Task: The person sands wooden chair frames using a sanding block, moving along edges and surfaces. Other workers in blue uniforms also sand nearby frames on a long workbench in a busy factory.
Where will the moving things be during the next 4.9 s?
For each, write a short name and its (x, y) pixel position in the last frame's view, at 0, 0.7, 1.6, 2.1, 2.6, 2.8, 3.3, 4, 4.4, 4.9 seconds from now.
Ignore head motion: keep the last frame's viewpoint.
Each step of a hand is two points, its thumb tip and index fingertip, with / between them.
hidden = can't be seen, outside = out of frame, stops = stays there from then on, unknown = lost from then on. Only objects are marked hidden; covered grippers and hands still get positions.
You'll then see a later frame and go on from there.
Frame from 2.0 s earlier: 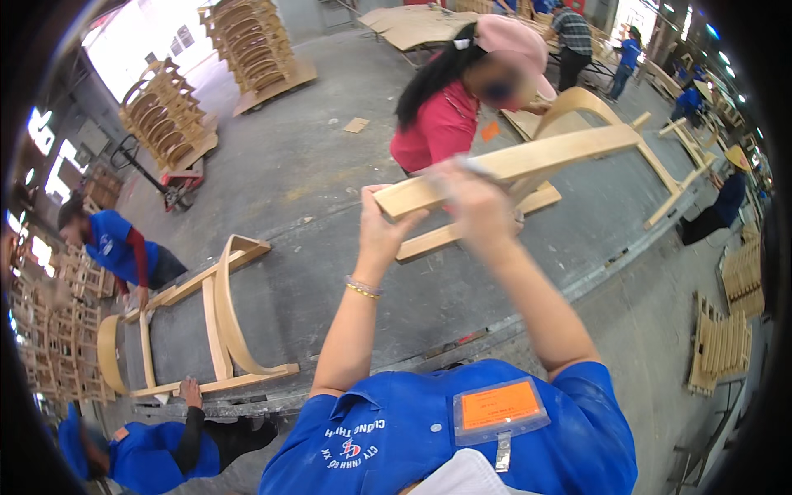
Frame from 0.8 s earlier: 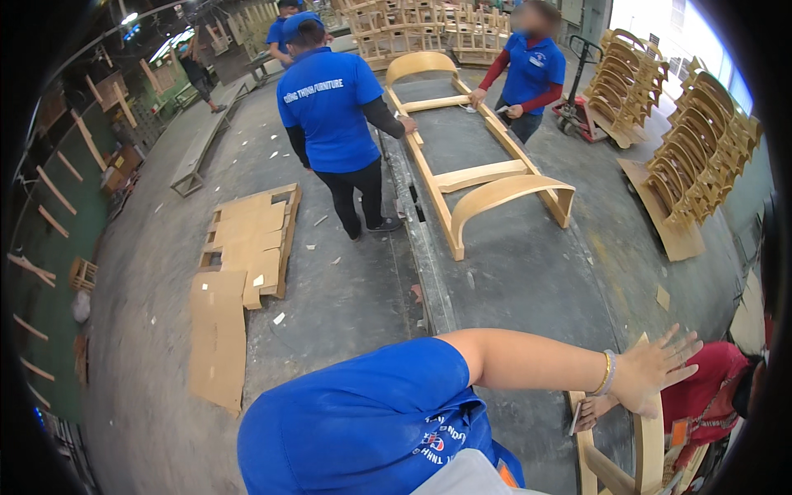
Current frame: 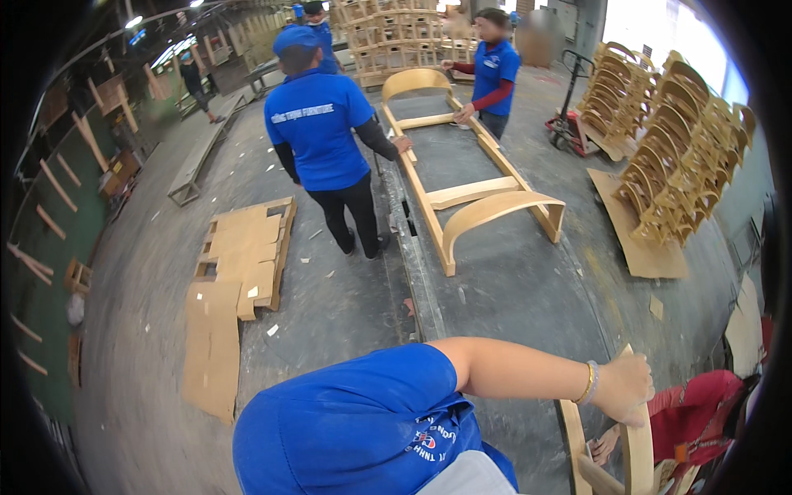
wooden chair frame with curved backrest: (613, 480) (629, 479) (631, 490) (621, 493) outside (628, 494) outside (635, 485) outside outside
right hand: (657, 489)/(665, 489) (642, 494)/(667, 480) outside outside outside outside unknown

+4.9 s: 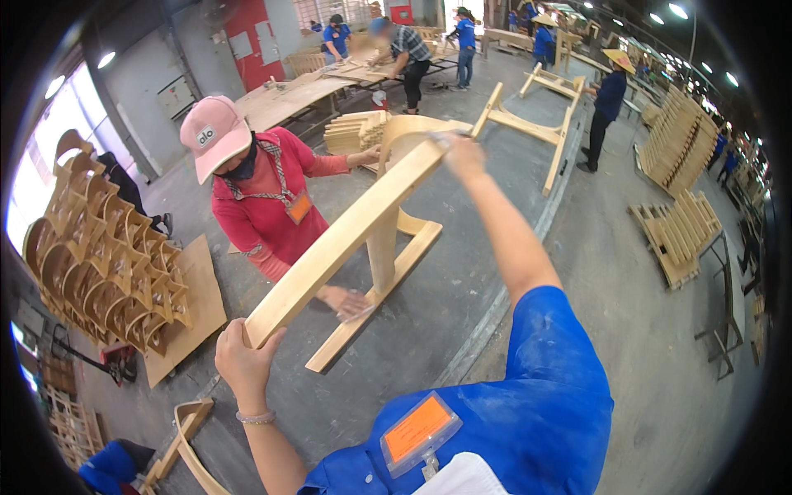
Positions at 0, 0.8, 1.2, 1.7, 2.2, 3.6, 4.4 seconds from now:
wooden chair frame with curved backrest: (381, 241) (381, 240) (384, 229) (382, 226) (371, 250) (343, 288) (396, 217)
folded sandpaper sanding pad: (448, 139) (400, 159) (431, 140) (424, 147) (378, 193) (325, 240) (349, 230)
left hand: (280, 333)/(247, 326) (267, 338)/(225, 323) (266, 334)/(238, 325) (274, 318)/(245, 312) (288, 314)/(254, 311) (300, 328)/(270, 315) (294, 342)/(260, 330)
right hand: (441, 145)/(433, 137) (388, 172)/(377, 160) (421, 151)/(407, 141) (420, 160)/(399, 147) (371, 211)/(346, 196) (335, 253)/(301, 247) (357, 246)/(330, 240)

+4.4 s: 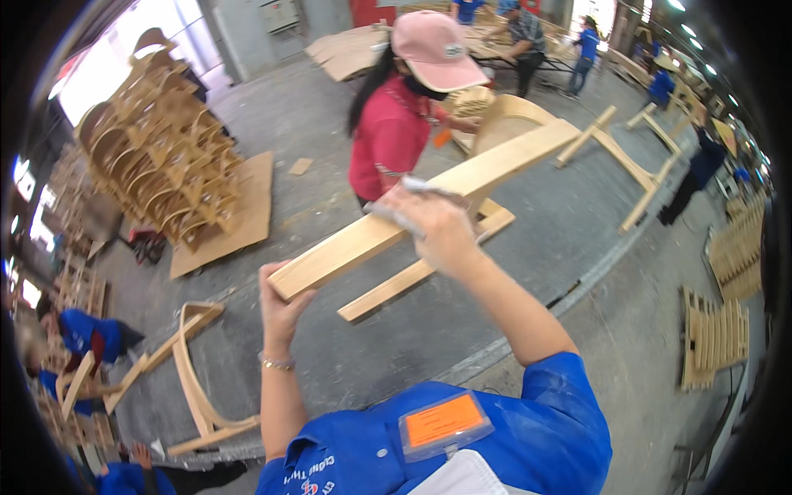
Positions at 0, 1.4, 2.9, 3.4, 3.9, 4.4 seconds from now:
wooden chair frame with curved backrest: (468, 204) (461, 214) (418, 274) (398, 290) (398, 282) (391, 290)
folded sandpaper sanding pad: (415, 200) (481, 211) (445, 242) (436, 252) (405, 319) (358, 385)
left hand: (316, 291)/(287, 267) (315, 266)/(287, 247) (395, 414)/(390, 407) (351, 396)/(351, 390) (393, 383)/(388, 372) (349, 398)/(325, 380)
right hand: (417, 219)/(390, 204) (472, 205)/(465, 199) (435, 243)/(435, 248) (428, 250)/(426, 252) (411, 327)/(399, 320) (363, 388)/(370, 387)

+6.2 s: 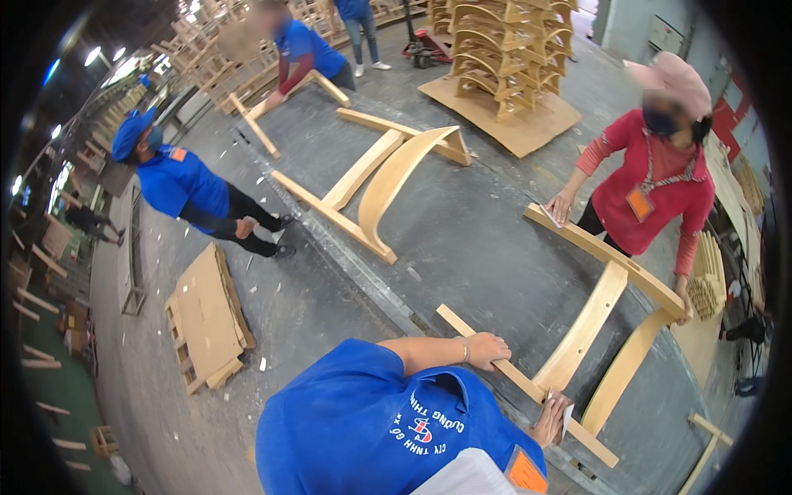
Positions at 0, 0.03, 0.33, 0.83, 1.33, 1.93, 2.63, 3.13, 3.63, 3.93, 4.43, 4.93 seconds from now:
wooden chair frame with curved backrest: (584, 328) (585, 328) (589, 327) (595, 331) stops
folded sandpaper sanding pad: (563, 415) (563, 415) (590, 427) (521, 358) (481, 316) (553, 377) (603, 438) (532, 370) (478, 318) (531, 368) (602, 432) (527, 364)
left hand: (495, 371)/(500, 360) (494, 370)/(499, 359) (464, 335)/(470, 323) (449, 330)/(466, 311) (394, 323)/(401, 315) (452, 350)/(461, 317) (462, 348)/(459, 313) (433, 342)/(434, 313) (393, 342)/(389, 316) (438, 351)/(436, 322) (472, 365)/(470, 337) (431, 343)/(431, 322)
right hand: (559, 416)/(571, 403) (553, 412)/(563, 396) (579, 430)/(589, 415) (504, 370)/(505, 351) (470, 330)/(468, 312) (541, 393)/(543, 377) (586, 442)/(595, 423) (514, 374)/(517, 361) (461, 328)/(462, 311) (518, 383)/(516, 367) (584, 445)/(588, 425) (507, 370)/(510, 354)

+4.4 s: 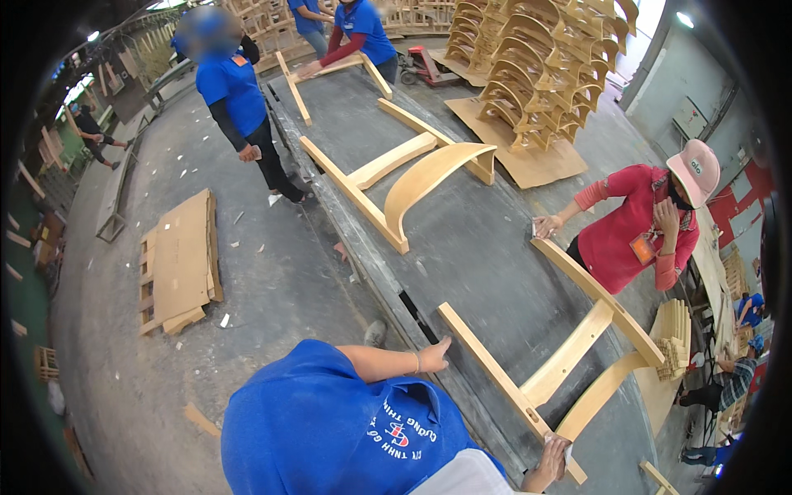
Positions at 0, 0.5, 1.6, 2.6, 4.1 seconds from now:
folded sandpaper sanding pad: (562, 448) (500, 371) (504, 378) (569, 491) (520, 423)
left hand: (445, 364)/(448, 337) (410, 333)/(414, 314) (425, 339)/(436, 321) (473, 359)/(468, 362) (463, 338)/(460, 345)
right hand: (543, 459)/(550, 440) (479, 373)/(486, 358) (483, 380)/(486, 362) (556, 481)/(582, 474) (501, 425)/(516, 405)

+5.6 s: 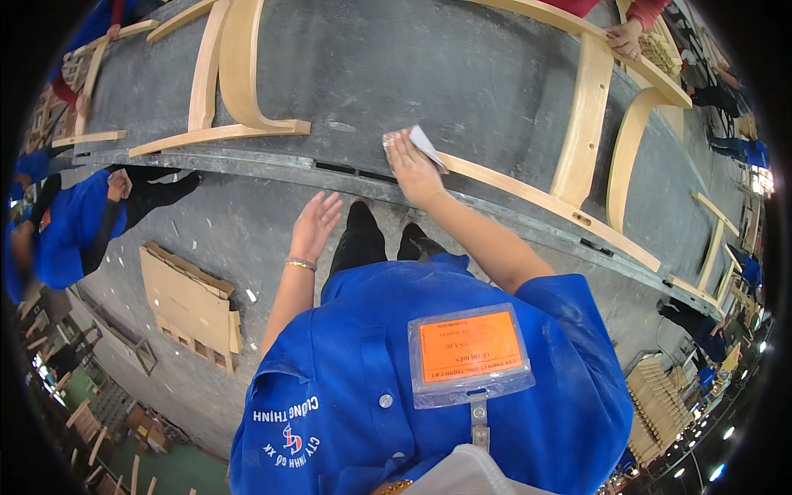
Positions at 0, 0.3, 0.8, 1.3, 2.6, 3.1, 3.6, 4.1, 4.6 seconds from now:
folded sandpaper sanding pad: (420, 145) (490, 166) (650, 259) (648, 266) (417, 149) (568, 210) (639, 257) (496, 178) (434, 148)
left hand: (317, 198)/(325, 192) (349, 173)/(353, 168) (358, 160)/(357, 152) (361, 148)/(362, 141) (308, 173)/(307, 162) (320, 162)/(317, 154) (359, 155)/(353, 143) (341, 169)/(334, 158) (312, 176)/(310, 168)
right hand: (402, 168)/(393, 142) (471, 188)/(465, 164) (636, 262)/(644, 237) (633, 257)/(650, 245) (389, 158)/(395, 137) (548, 214)/(549, 191) (624, 250)/(639, 235) (469, 187)/(474, 165) (409, 168)/(407, 144)

